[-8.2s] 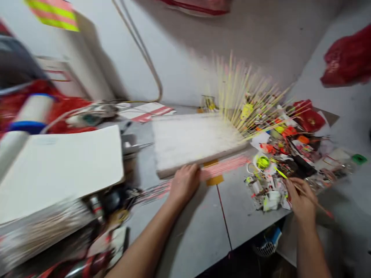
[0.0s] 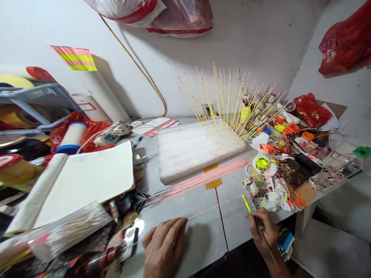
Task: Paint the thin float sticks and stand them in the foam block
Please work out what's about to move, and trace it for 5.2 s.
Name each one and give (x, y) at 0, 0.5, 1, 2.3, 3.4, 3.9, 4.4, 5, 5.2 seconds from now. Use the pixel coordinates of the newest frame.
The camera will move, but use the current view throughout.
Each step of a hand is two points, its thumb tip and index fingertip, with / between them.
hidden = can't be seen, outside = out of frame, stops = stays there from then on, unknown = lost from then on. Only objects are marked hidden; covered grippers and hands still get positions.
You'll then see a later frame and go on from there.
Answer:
paintbrush with neon yellow tip: (260, 231) (251, 236) (252, 235) (243, 239) (231, 243) (217, 252) (218, 249) (207, 258) (204, 258)
thin float stick: (194, 215) (194, 216) (193, 217) (193, 218) (193, 218) (194, 219) (193, 220) (190, 220) (188, 222)
left hand: (181, 224)/(187, 221) (180, 224)/(186, 221) (182, 224)/(186, 222) (180, 227)/(187, 222) (179, 228)/(187, 224) (177, 231)/(187, 224) (178, 230)/(187, 225) (171, 233)/(183, 227) (168, 234)/(181, 227)
right hand: (252, 217)/(250, 218) (243, 223)/(242, 225) (243, 222)/(241, 223) (235, 228)/(233, 229) (225, 234)/(222, 235) (213, 244)/(209, 248) (213, 241)/(209, 244) (204, 249)/(198, 254) (201, 249)/(194, 255)

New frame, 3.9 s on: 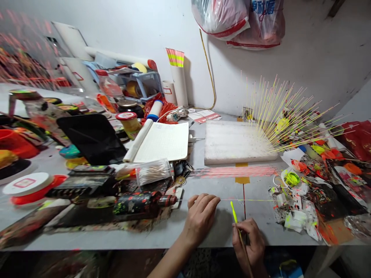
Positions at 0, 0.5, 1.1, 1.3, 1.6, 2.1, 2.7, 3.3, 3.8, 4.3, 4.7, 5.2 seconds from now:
paintbrush with neon yellow tip: (241, 237) (241, 235) (232, 237) (229, 236) (229, 235) (231, 234) (216, 237) (219, 235) (214, 239) (218, 240) stops
thin float stick: (226, 200) (226, 200) (224, 199) (223, 200) (222, 200) (223, 199) (211, 200) stops
left hand: (213, 203)/(220, 201) (214, 203)/(220, 202) (209, 202)/(218, 202) (207, 202)/(216, 202) (208, 203)/(216, 202) (208, 203)/(216, 202) (195, 205)/(204, 202) (195, 205)/(204, 202) (188, 205)/(198, 202) stops
right hand: (238, 229)/(234, 229) (237, 226)/(234, 227) (229, 229)/(226, 230) (227, 227)/(223, 228) (226, 226)/(222, 227) (228, 228)/(225, 229) (215, 228)/(210, 229) (217, 230)/(213, 230) (212, 234)/(207, 233) (215, 231)/(211, 230) stops

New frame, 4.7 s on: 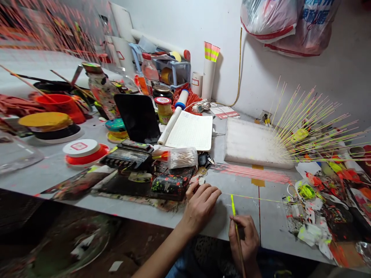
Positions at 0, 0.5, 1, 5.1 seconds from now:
paintbrush with neon yellow tip: (237, 232) (239, 233) (225, 230) (316, 235)
left hand: (214, 194)/(222, 194) (214, 195)/(222, 194) (209, 194)/(217, 193) (239, 168)/(240, 172)
right hand: (234, 223)/(231, 221) (235, 225)/(232, 224) (225, 221)/(220, 219) (311, 230)/(311, 227)

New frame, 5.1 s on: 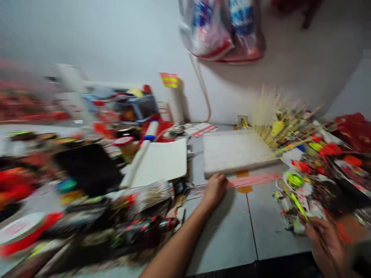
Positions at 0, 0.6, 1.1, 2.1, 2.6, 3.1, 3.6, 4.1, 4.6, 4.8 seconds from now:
paintbrush with neon yellow tip: (313, 227) (318, 184) (317, 186) hidden hidden (359, 234) (333, 258) (307, 252) (301, 246) (301, 246)
thin float stick: hidden hidden hidden (234, 226) (241, 228) (233, 217) (240, 209) stops
left hand: (225, 183)/(227, 186) (227, 183)/(227, 186) (232, 189)/(230, 194) (220, 229)/(231, 226) (230, 231)/(238, 229) (221, 222)/(230, 221) (233, 213)/(237, 212) stops
right hand: (306, 224)/(308, 220) (306, 177)/(303, 179) (306, 179)/(301, 180) unknown

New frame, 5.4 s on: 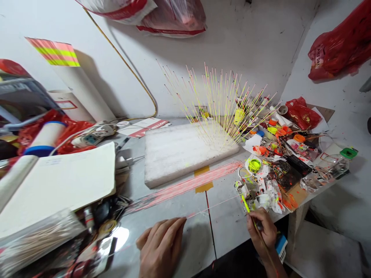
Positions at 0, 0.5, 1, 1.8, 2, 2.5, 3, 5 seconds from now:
paintbrush with neon yellow tip: (258, 230) (248, 236) (249, 233) (238, 243) (238, 242) (237, 243) (226, 244) (272, 165)
right hand: (250, 217)/(248, 218) (240, 221)/(237, 223) (241, 220)/(238, 220) (231, 227)/(227, 229) (231, 226)/(228, 228) (231, 231)/(227, 233) (221, 232)/(217, 235) (263, 165)/(262, 168)

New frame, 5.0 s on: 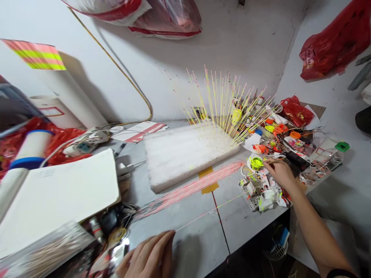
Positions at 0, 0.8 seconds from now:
paintbrush with neon yellow tip: (274, 161) (233, 247)
right hand: (265, 162)/(264, 165) (226, 236)/(224, 239)

